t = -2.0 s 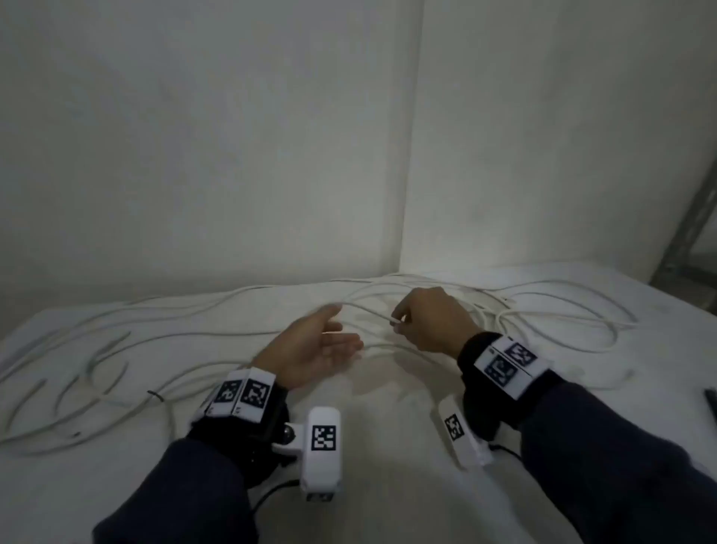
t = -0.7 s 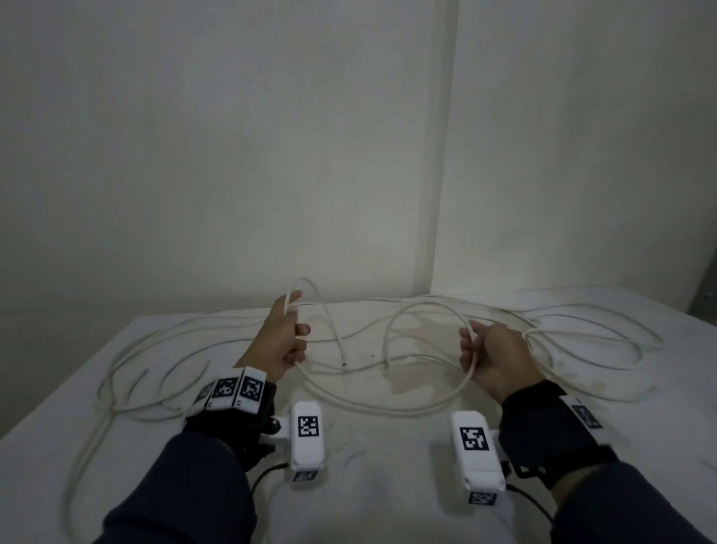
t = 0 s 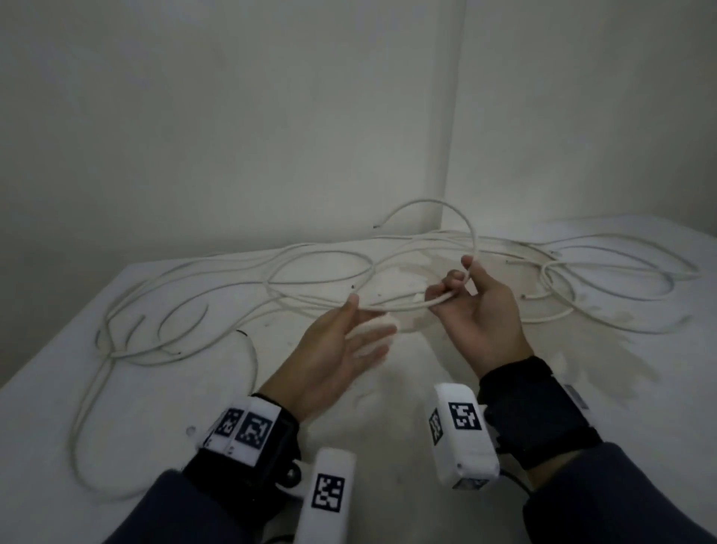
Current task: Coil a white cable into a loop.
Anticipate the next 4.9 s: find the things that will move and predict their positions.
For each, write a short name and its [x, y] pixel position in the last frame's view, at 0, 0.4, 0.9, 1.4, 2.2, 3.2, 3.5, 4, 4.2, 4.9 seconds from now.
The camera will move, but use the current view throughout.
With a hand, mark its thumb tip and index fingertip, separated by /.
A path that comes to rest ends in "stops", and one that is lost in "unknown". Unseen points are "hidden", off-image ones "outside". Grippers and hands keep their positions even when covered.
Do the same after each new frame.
white cable: [392, 307] [363, 342] [358, 359] [354, 357] [355, 375] [352, 318] [351, 316] [367, 333] [369, 335] [384, 313]
left hand: [356, 296]/[382, 312] [307, 306]/[314, 290] [302, 322]/[299, 304] [333, 318]/[330, 301] [361, 333]/[371, 332] [366, 330]/[364, 327] [372, 341]/[383, 334] [342, 309]/[356, 297] [352, 317]/[367, 298] [381, 278]/[400, 294]
right hand: [463, 262]/[461, 261] [449, 284]/[444, 286] [432, 287]/[433, 289] [385, 304]/[393, 306] [370, 319]/[369, 302] [385, 311]/[384, 297] [391, 287]/[372, 297] [402, 285]/[381, 298] [389, 295]/[395, 307] [391, 297]/[393, 285]

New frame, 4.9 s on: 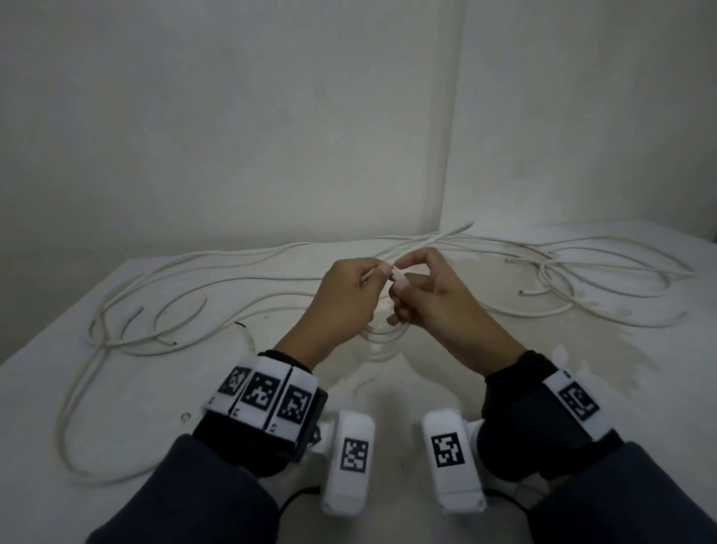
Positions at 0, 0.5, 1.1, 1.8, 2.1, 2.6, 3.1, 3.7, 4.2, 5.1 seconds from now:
white cable: [387, 297] [386, 284] [385, 286] [413, 270] [414, 279] [394, 295] [391, 310] [389, 313] [380, 297] [359, 266]
left hand: [385, 262]/[403, 279] [402, 263]/[408, 281] [377, 250]/[392, 264] [412, 309]/[418, 346] [397, 294]/[405, 290] [371, 264]/[394, 264] [377, 273]/[403, 272] [393, 274]/[414, 276] [368, 261]/[391, 263] [341, 220]/[363, 222]
right hand: [394, 282]/[397, 269] [398, 275]/[402, 265] [392, 259]/[385, 281] [445, 235]/[437, 257] [446, 248]/[437, 265] [414, 267]/[414, 273] [393, 278]/[398, 284] [389, 281]/[390, 295] [409, 280]/[395, 235] [419, 236]/[412, 207]

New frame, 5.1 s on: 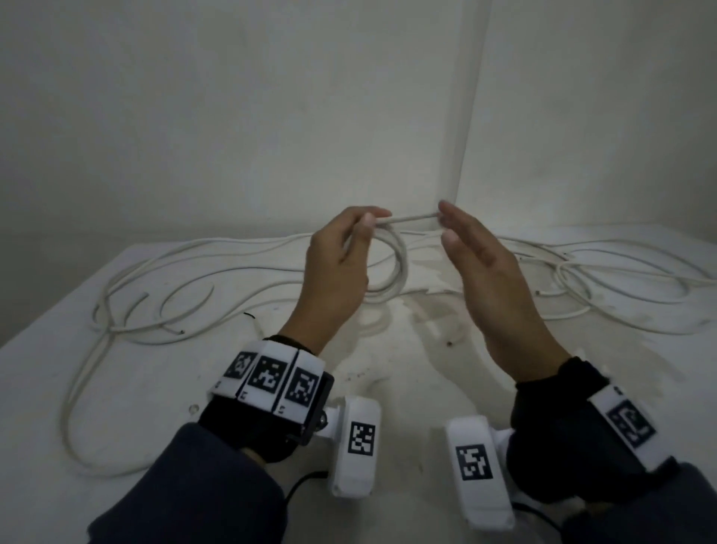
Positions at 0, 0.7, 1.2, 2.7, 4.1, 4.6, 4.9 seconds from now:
white cable: [379, 260] [369, 230] [380, 240] [403, 279] [407, 287] [396, 275] [418, 298]
left hand: [362, 210]/[385, 214] [335, 175]/[363, 173] [344, 185]/[375, 191] [365, 223]/[385, 232] [387, 245]/[381, 258] [363, 239]/[372, 252] [389, 279]/[405, 267]
right hand: [445, 231]/[438, 200] [405, 206]/[410, 225] [408, 220]/[380, 228] [432, 249]/[434, 272] [439, 244]/[424, 243] [423, 259]/[420, 252] [430, 268]/[427, 260]

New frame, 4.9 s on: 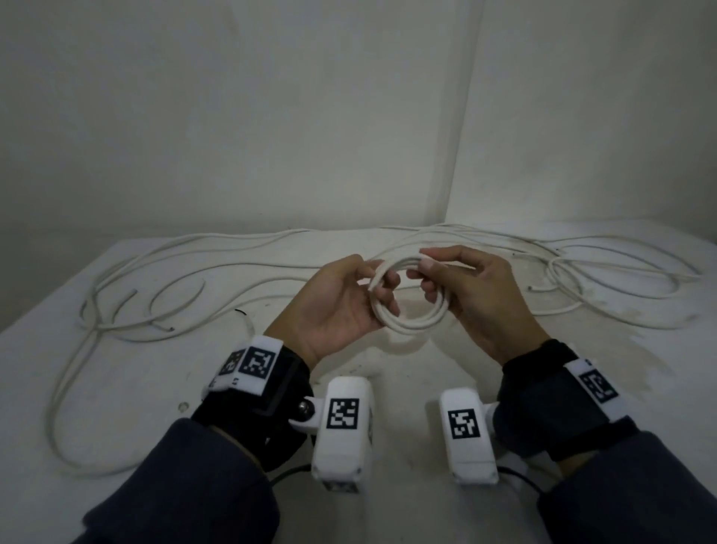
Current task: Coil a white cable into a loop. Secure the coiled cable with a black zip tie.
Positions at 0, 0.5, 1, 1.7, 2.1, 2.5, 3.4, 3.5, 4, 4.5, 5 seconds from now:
white cable: [409, 294] [403, 305] [417, 318] [554, 348] [555, 353] [555, 354] [370, 353] [370, 353] [370, 349] [379, 356] [376, 356]
black zip tie: hidden hidden hidden hidden hidden outside [374, 293] [368, 294] [376, 313] [385, 310] [381, 302]
left hand: [379, 275]/[396, 263] [389, 253]/[394, 270] [394, 277]/[393, 291] [530, 306]/[534, 319] [533, 308]/[534, 322] [533, 309]/[534, 322] [358, 307]/[370, 311] [357, 306]/[364, 311] [358, 308]/[357, 306] [365, 312]/[360, 298] [366, 309]/[376, 312]
right hand: [422, 263]/[419, 255] [406, 272]/[406, 262] [425, 274]/[421, 268] outside outside outside [367, 310]/[377, 305] [364, 317]/[372, 308] [369, 336]/[375, 326] [379, 330]/[378, 317] [375, 320]/[381, 320]

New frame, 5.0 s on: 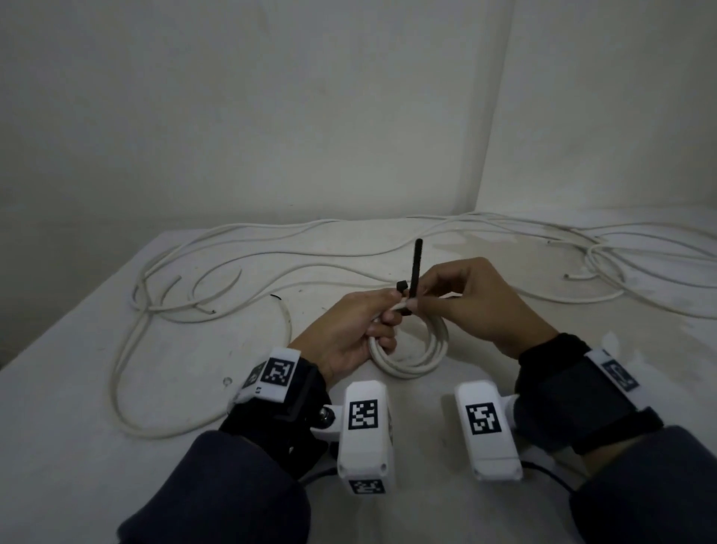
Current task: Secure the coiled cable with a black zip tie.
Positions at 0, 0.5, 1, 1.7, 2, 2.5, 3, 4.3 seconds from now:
white cable: [408, 340] [407, 338] [407, 339] [406, 339] [406, 339] [407, 339] [406, 339] [424, 338]
black zip tie: [413, 286] [408, 290] [409, 301] [410, 299] [410, 300] [410, 300] [410, 300] [425, 293]
left hand: [398, 294]/[408, 297] [397, 289]/[412, 286] [396, 291]/[417, 285] [395, 292]/[416, 280] [396, 292]/[416, 283] [399, 291]/[417, 283] [397, 291]/[416, 284] [416, 285]/[436, 287]
right hand: [407, 304]/[414, 303] [404, 280]/[407, 296] [408, 302]/[397, 275] [408, 297]/[397, 278] [408, 293]/[397, 281] [410, 293]/[398, 278] [408, 298]/[396, 279] [420, 276]/[409, 269]

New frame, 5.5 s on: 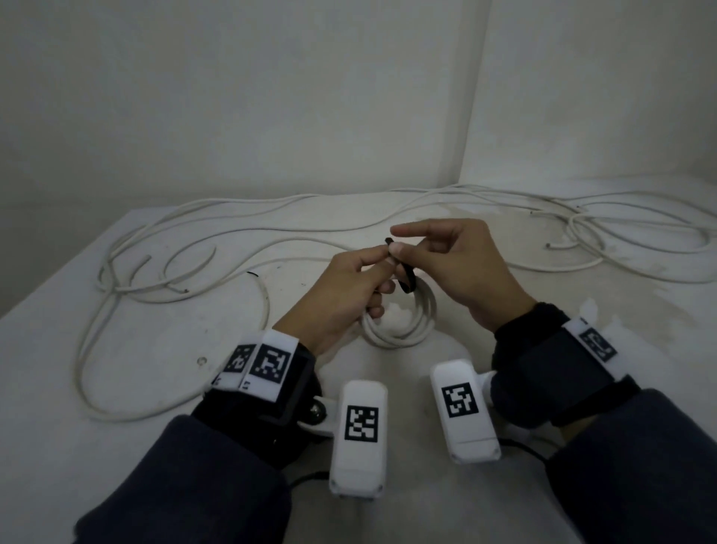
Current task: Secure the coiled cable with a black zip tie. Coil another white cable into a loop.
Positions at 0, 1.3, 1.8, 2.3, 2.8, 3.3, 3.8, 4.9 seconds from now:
white cable: [399, 313] [402, 325] [397, 320] [407, 315] [496, 277] [667, 224] outside outside
black zip tie: [403, 267] [410, 256] [411, 243] [431, 240] [526, 200] [686, 169] outside outside
white cable: hidden hidden hidden hidden hidden hidden [583, 247] [504, 228]
left hand: [394, 257]/[411, 267] [394, 273]/[413, 281] [410, 269]/[407, 280] [421, 273]/[408, 284] [480, 231]/[461, 262] [633, 190]/[612, 216] [610, 250]/[581, 248] [451, 216]/[448, 226]
right hand: [393, 244]/[392, 230] [419, 218]/[416, 219] [399, 253]/[399, 259] [410, 246]/[413, 258] [470, 226]/[471, 231] [642, 227]/[628, 240] outside [553, 215]/[566, 225]

